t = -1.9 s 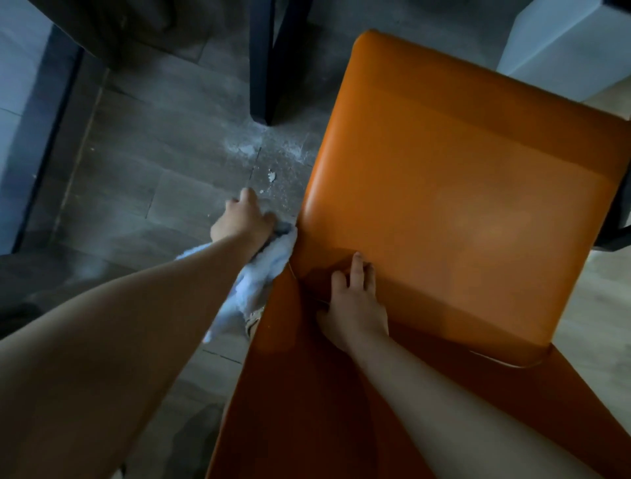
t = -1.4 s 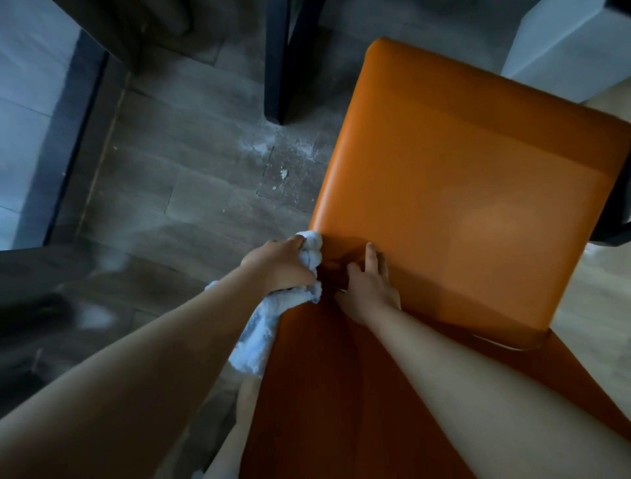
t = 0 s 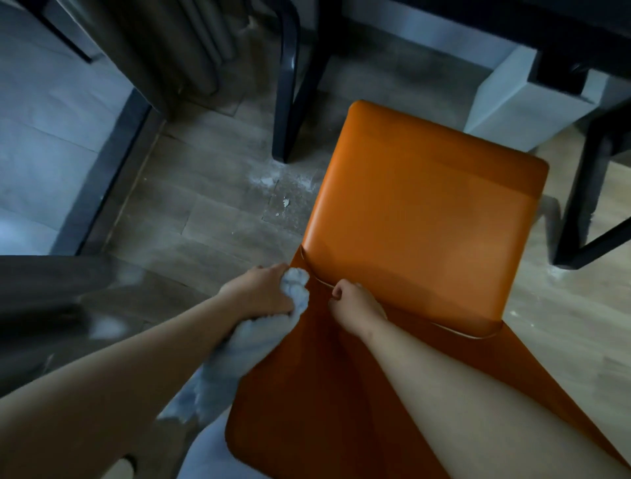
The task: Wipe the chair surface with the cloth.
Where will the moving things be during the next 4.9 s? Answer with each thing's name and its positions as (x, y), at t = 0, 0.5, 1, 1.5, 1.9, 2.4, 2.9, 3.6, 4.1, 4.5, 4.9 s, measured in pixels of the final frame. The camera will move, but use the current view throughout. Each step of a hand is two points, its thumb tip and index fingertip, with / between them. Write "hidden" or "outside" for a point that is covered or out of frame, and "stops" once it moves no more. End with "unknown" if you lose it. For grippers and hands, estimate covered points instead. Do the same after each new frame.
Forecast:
light blue striped cloth: (242, 343) (224, 395) outside outside outside outside outside outside outside (432, 316) (438, 170)
orange leather chair: (406, 281) (406, 281) (406, 281) (406, 281) (406, 281) (406, 281) (414, 290) (427, 303) (432, 285) (439, 183) (441, 88)
right hand: (330, 296)/(332, 296) (320, 310)/(324, 318) (305, 351)/(309, 371) (344, 440)/(344, 412) outside outside outside outside (553, 476)/(586, 424) (533, 266)/(567, 259) (534, 93)/(555, 116)

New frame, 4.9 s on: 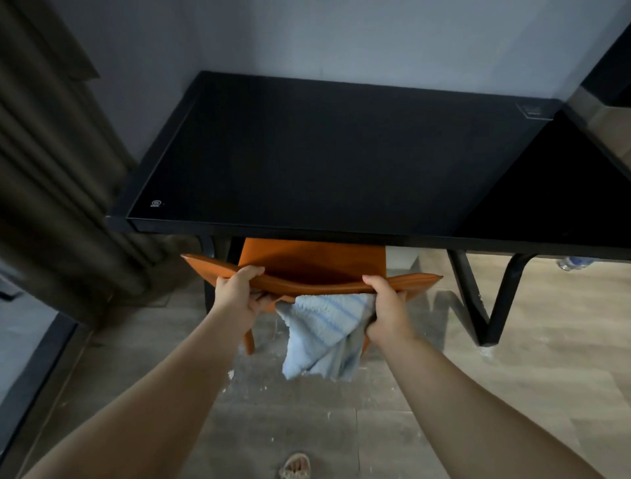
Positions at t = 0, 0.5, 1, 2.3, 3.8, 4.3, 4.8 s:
light blue striped cloth: (325, 333) (328, 303) (363, 314) outside outside outside outside
orange leather chair: (312, 274) (312, 257) (308, 256) hidden hidden hidden hidden
left hand: (265, 272)/(255, 270) (271, 245)/(262, 243) (278, 243)/(252, 231) outside outside unknown
right hand: (356, 276)/(379, 278) (354, 241)/(375, 251) (394, 271)/(409, 259) outside outside outside outside

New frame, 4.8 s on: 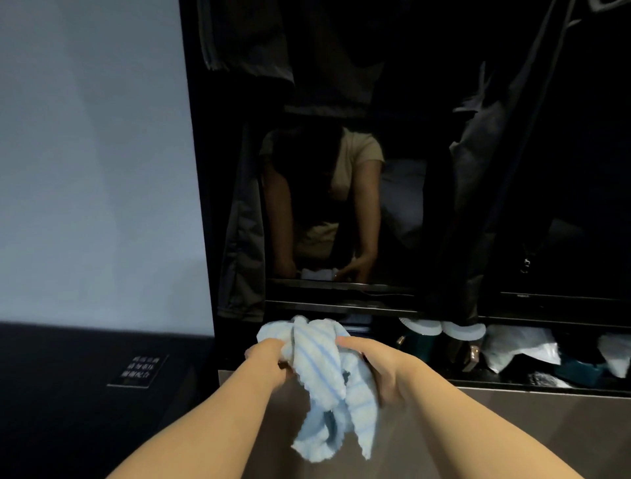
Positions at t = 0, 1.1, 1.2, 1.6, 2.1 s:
light blue striped cloth: (325, 377) (327, 347) (326, 348) (328, 348) (332, 347)
left hand: (285, 343)/(279, 347) (294, 347)/(293, 340) (295, 348)/(295, 339) (297, 350)/(291, 337) (293, 348)/(294, 328)
right hand: (326, 347)/(329, 368) (349, 333)/(356, 330) (349, 330)/(355, 329) (343, 346)/(341, 336) (349, 339)/(359, 328)

